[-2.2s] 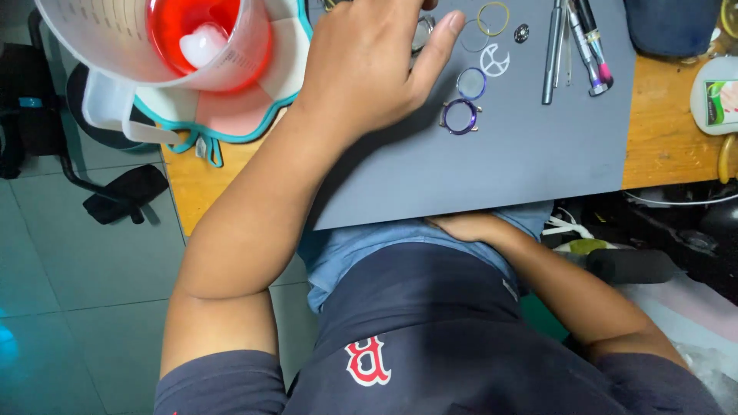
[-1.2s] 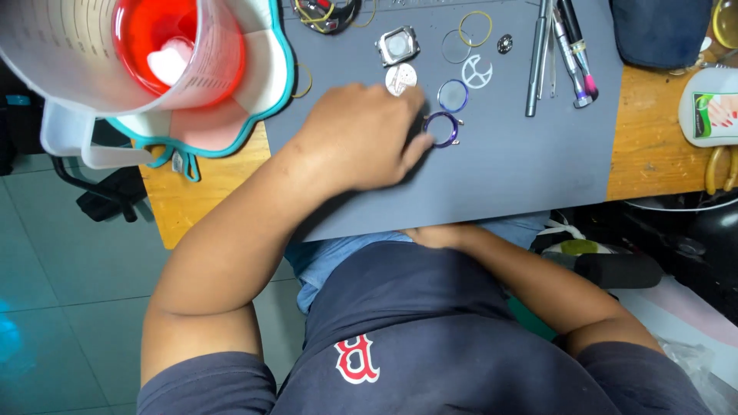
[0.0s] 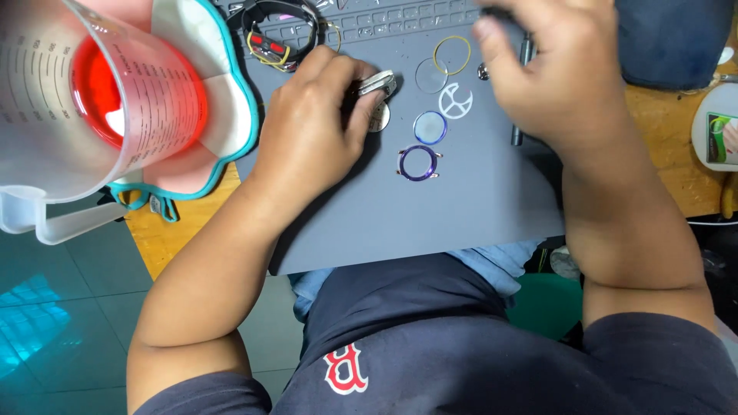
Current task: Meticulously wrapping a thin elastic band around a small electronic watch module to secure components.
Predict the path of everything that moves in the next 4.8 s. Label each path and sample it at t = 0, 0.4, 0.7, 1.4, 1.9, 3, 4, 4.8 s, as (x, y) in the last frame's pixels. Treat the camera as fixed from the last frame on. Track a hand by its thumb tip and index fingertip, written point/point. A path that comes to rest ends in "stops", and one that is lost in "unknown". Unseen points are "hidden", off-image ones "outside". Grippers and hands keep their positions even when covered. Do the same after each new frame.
silver rectangular watch case: (376, 84) (405, 73) (424, 77) (376, 64) (418, 70) (420, 75) (419, 91) (389, 63)
thin yellow rubber band: (452, 55) (452, 55) (452, 55) (454, 48) (462, 37) (486, 11) (425, 97) (411, 77)
left hand: (374, 93)/(369, 80) (393, 72)/(394, 67) (395, 55)/(403, 68) (393, 73)/(393, 47) (415, 104)/(430, 56) (412, 102)/(431, 57) (417, 92)/(413, 85) (393, 70)/(410, 39)
right hand: (477, 32)/(474, 11) (458, 40)/(465, 37) (462, 51)/(476, 46) (478, 35)/(489, 31) (480, 31)/(490, 23) (485, 24)/(502, 7) (429, 122)/(432, 126) (434, 105)/(427, 103)

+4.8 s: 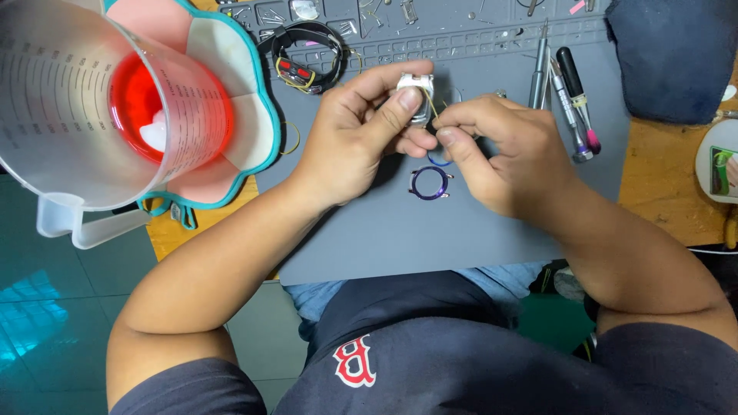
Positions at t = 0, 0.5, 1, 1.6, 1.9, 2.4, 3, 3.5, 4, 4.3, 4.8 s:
silver rectangular watch case: (415, 97) (436, 129) (423, 126) (397, 98) (403, 108) (402, 101) (383, 81) (397, 99) (384, 89) (388, 95) (392, 100)
thin yellow rubber band: (430, 105) (444, 132) (433, 136) (405, 122) (413, 128) (400, 138) (390, 137) (388, 144) (383, 130) (388, 129) (390, 128)
left hand: (414, 97)/(429, 69) (436, 124)/(449, 108) (422, 115)/(433, 125) (385, 80)/(404, 89) (396, 92)/(413, 104) (388, 74)/(403, 93) (367, 54)/(385, 78) (382, 69)/(399, 91) (371, 58)/(390, 84) (375, 64)/(395, 91) (381, 70)/(400, 97)
right hand: (450, 131)/(443, 129) (443, 145)/(452, 153) (433, 154)/(438, 161) (425, 159)/(417, 150) (434, 154)/(422, 159) (407, 166)/(421, 177) (409, 177)/(418, 184) (413, 188)/(396, 185) (409, 181)/(400, 188) (414, 172)/(408, 176) (411, 174)/(405, 178)

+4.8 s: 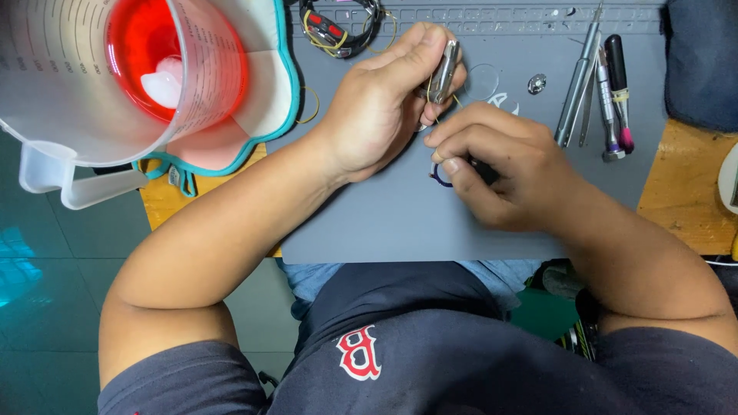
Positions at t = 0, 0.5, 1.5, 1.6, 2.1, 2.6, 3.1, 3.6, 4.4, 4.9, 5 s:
silver rectangular watch case: (443, 71) (443, 69) (451, 96) (451, 103) (459, 107) (465, 131) (460, 134) (465, 132) (454, 103) (459, 96) (458, 95)
thin yellow rubber band: (434, 104) (435, 100) (456, 117) (458, 122) (503, 107) (507, 113) (492, 124) (477, 132) (469, 110) (472, 111) (468, 120)
left hand: (437, 34)/(451, 69) (434, 33)/(454, 60) (454, 59)/(465, 88) (459, 65)/(468, 96) (472, 108)/(462, 121) (485, 137)/(474, 142) (481, 152)/(472, 127) (477, 147)/(468, 120) (487, 113)/(476, 100) (473, 117)/(481, 97) (470, 99)/(481, 94)
right hand: (450, 158)/(439, 161) (452, 148)/(445, 148) (505, 127)/(498, 137) (510, 128)/(506, 140) (536, 111)/(513, 116) (543, 114)/(517, 118) (545, 118)/(519, 126) (525, 132)/(502, 132) (495, 146)/(480, 144) (493, 139)/(479, 142) (483, 147)/(468, 141)

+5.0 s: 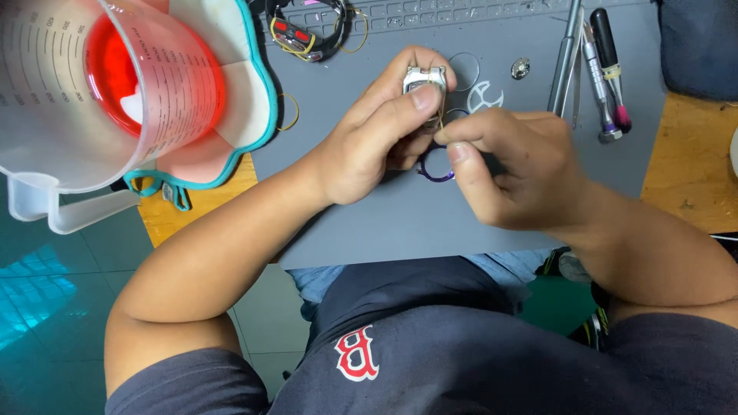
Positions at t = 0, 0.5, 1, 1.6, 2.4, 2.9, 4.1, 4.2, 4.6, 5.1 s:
silver rectangular watch case: (424, 95) (420, 87) (422, 95) (419, 101) (432, 108) (427, 112) (414, 102) (413, 104) (422, 124) (424, 120)
thin yellow rubber band: (441, 119) (421, 113) (422, 114) (431, 112) (448, 115) (447, 113) (476, 87) (471, 87) (458, 101) (427, 122)
left hand: (434, 99)/(451, 91) (403, 49)/(441, 84) (409, 58)/(441, 90) (402, 62)/(429, 98) (434, 67)/(461, 104) (432, 70)/(455, 103) (440, 126)/(466, 99) (440, 126)/(452, 121) (456, 143)/(433, 138) (455, 130)/(430, 119)
right hand: (460, 144)/(445, 139) (436, 150)/(422, 139) (460, 135)/(441, 134) (441, 134)/(430, 131) (468, 96)/(482, 104) (457, 110)/(486, 110) (576, 128)/(486, 50) (572, 133)/(482, 45) (551, 154)/(469, 71) (459, 209)/(433, 136)

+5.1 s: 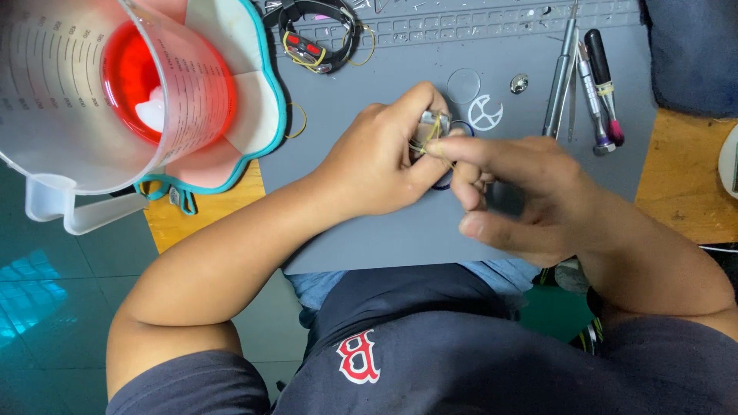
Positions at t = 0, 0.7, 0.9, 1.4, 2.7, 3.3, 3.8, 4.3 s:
silver rectangular watch case: (429, 131) (409, 101) (409, 105) (422, 107) (409, 109) (405, 111) (411, 120) (433, 113)
thin yellow rubber band: (432, 134) (424, 117) (424, 120) (431, 121) (430, 105) (429, 108) (436, 109) (471, 93)
left hand: (458, 141)/(435, 131) (451, 102)/(436, 98) (454, 115)/(438, 111) (419, 82)/(435, 96) (392, 71)/(406, 95) (392, 71)/(400, 95) (408, 77)/(428, 107) (441, 97)/(462, 100)
right hand: (462, 216)/(439, 147) (467, 168)/(448, 148) (465, 162)/(453, 151) (444, 164)/(435, 157) (426, 156)/(417, 131) (415, 158)/(411, 135) (442, 135)/(439, 113) (455, 118)/(451, 107)

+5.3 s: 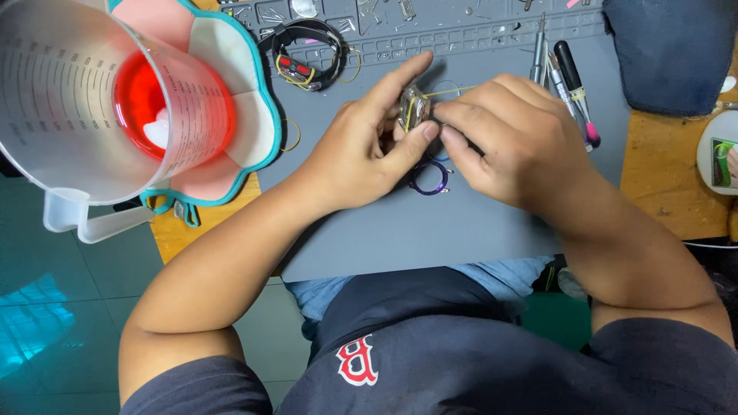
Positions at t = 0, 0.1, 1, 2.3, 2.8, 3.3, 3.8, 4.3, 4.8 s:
silver rectangular watch case: (414, 111) (418, 114) (436, 135) (438, 203) (435, 216) (437, 208) (431, 180) (423, 144) (406, 138)
thin yellow rubber band: (437, 96) (441, 97) (461, 139) (454, 173) (447, 183) (441, 187) (430, 148) (435, 154) (420, 149)
left hand: (435, 131)/(429, 62) (437, 134)/(429, 94) (429, 150)/(462, 137) (421, 217)/(466, 208) (417, 228)/(463, 223) (427, 227)/(463, 220) (434, 202)/(468, 181) (421, 170)/(443, 137) (432, 160)/(431, 115)
right hand: (447, 118)/(439, 114) (450, 119)/(453, 124) (449, 156)/(493, 158) (470, 181)/(480, 181) (460, 192)/(470, 186) (448, 183)/(448, 182) (459, 148)/(453, 162) (447, 187)/(423, 171) (444, 232)/(412, 186)

